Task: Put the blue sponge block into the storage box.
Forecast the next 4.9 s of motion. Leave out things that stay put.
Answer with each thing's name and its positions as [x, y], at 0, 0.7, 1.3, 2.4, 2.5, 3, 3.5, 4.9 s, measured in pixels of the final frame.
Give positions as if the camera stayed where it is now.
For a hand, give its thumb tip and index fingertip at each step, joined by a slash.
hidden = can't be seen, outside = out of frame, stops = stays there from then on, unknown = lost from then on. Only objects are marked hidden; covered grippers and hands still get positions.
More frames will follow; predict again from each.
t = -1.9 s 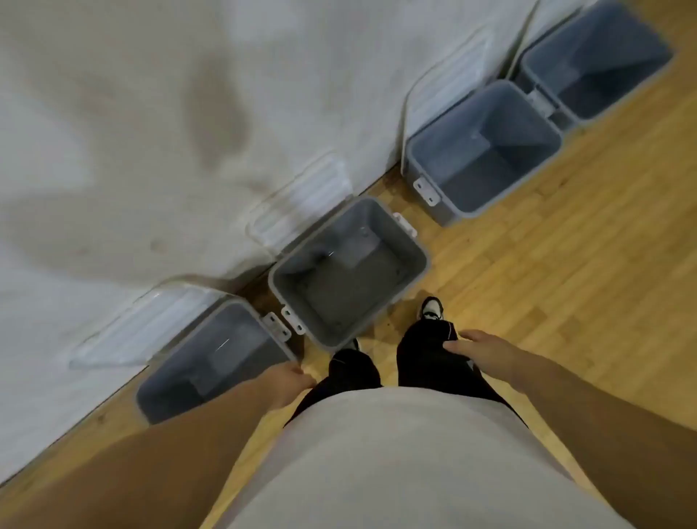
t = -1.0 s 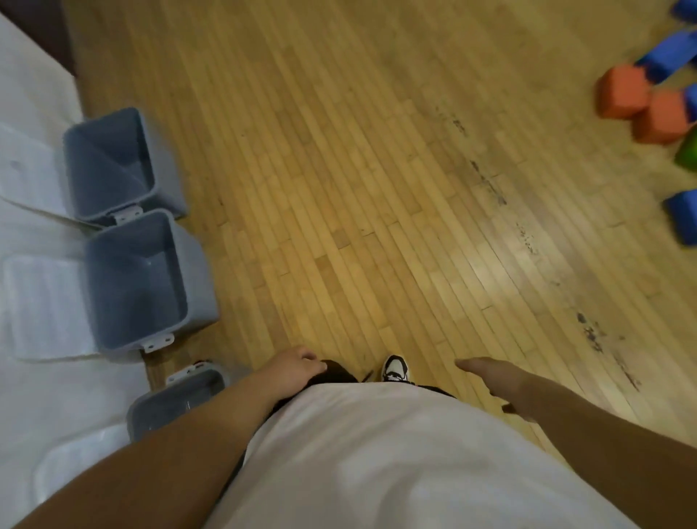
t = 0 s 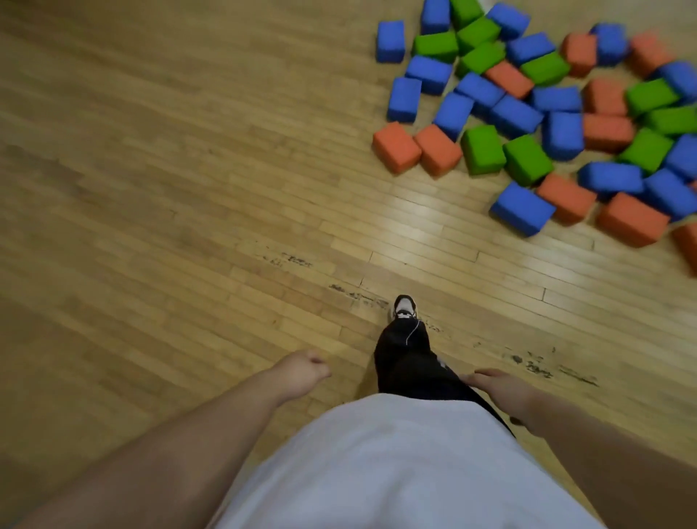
blue sponge block: [391, 40] [391, 40] [391, 40] [391, 40] [391, 40] [391, 40] [380, 44] outside
blue sponge block: [404, 98] [404, 98] [404, 98] [404, 98] [404, 98] [404, 98] [394, 93] outside
left hand: [332, 370]/[326, 373] [291, 164]/[290, 174] [285, 15]/[283, 27] outside outside [399, 23]/[411, 22] [382, 45]/[394, 52] outside
right hand: [461, 374]/[469, 376] [388, 101]/[399, 115] [361, 22]/[366, 41] outside outside [405, 55]/[427, 67] [393, 84]/[409, 83] outside

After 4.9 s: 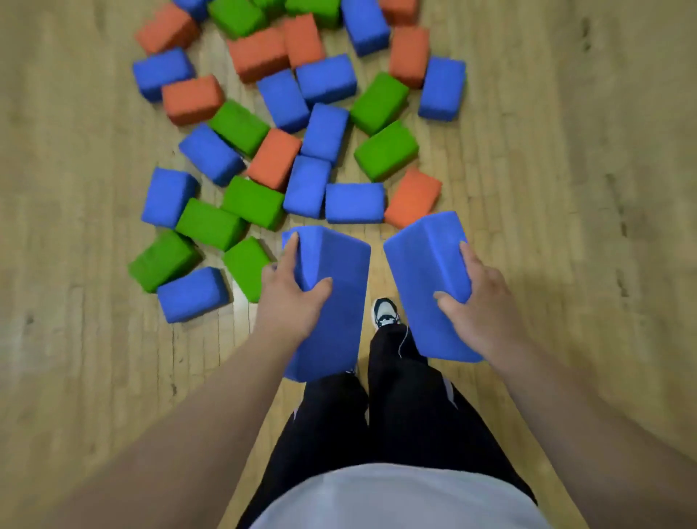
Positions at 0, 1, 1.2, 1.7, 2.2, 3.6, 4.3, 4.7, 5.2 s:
blue sponge block: [325, 302] outside outside outside outside outside outside outside outside
blue sponge block: [435, 286] outside outside outside outside outside outside outside outside
left hand: [327, 275]/[291, 230] outside outside outside outside outside outside outside outside
right hand: [440, 292]/[467, 243] outside outside outside outside outside outside outside outside

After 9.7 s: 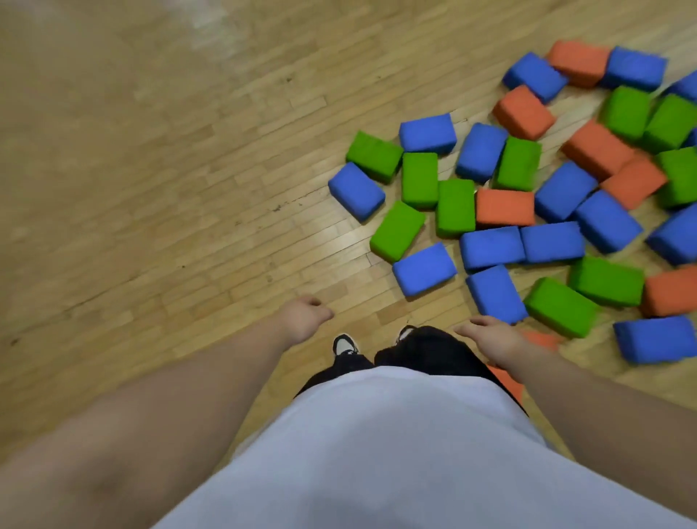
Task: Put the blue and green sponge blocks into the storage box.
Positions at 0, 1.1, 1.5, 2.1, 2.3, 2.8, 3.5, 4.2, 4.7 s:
blue sponge block: [356, 191] [356, 191] [357, 192] [350, 205] [380, 206] [508, 263] [577, 431] outside outside
green sponge block: [397, 231] [397, 231] [385, 220] [381, 231] [412, 247] [496, 362] outside outside outside
left hand: [332, 309]/[320, 304] [380, 176]/[387, 166] [354, 186]/[374, 182] [355, 201]/[370, 195] [385, 200]/[403, 193] [523, 258]/[563, 249] [605, 435]/[678, 441] outside outside
right hand: [453, 326]/[466, 320] [397, 208]/[426, 222] [380, 224]/[404, 227] [378, 226]/[403, 233] [409, 244]/[438, 257] [497, 359]/[547, 402] outside outside outside

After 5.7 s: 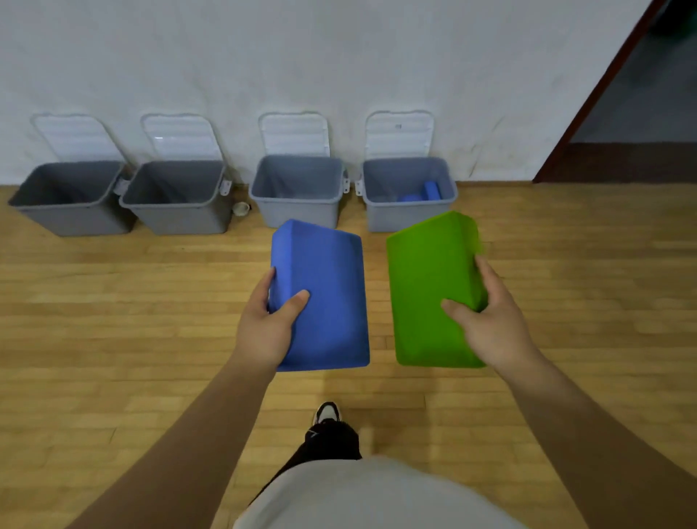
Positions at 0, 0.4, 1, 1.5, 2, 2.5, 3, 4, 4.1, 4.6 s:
blue sponge block: [320, 297] [343, 171] [373, 100] [365, 94] [363, 145] [380, 162] [413, 190] stops
green sponge block: [438, 291] [441, 221] [437, 141] [422, 147] [392, 196] [388, 201] [385, 205] stops
left hand: [305, 288]/[274, 265] [332, 161]/[313, 148] [363, 97]/[343, 94] [358, 93]/[344, 94] [357, 148]/[347, 147] [374, 162]/[366, 162] [407, 193]/[399, 189] [378, 111]/[374, 118] [376, 105]/[369, 113] [389, 123]/[378, 134]
right hand: [443, 298]/[479, 253] [441, 194]/[474, 169] [442, 106]/[458, 90] [419, 107]/[433, 102] [394, 167]/[403, 164] [389, 168]/[393, 166] [422, 194]/[424, 188] [411, 118]/[421, 128] [413, 114]/[424, 123] [427, 111]/[426, 116]

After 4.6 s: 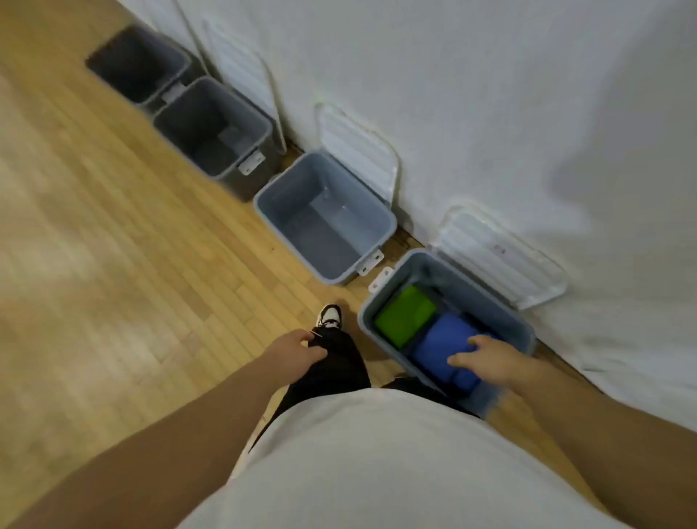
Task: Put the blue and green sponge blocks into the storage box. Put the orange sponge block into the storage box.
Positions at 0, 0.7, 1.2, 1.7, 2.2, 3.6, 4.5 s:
left hand: [325, 349]/[313, 337] outside outside outside outside outside outside
right hand: [445, 359]/[469, 339] outside/[147, 492] outside outside outside outside outside

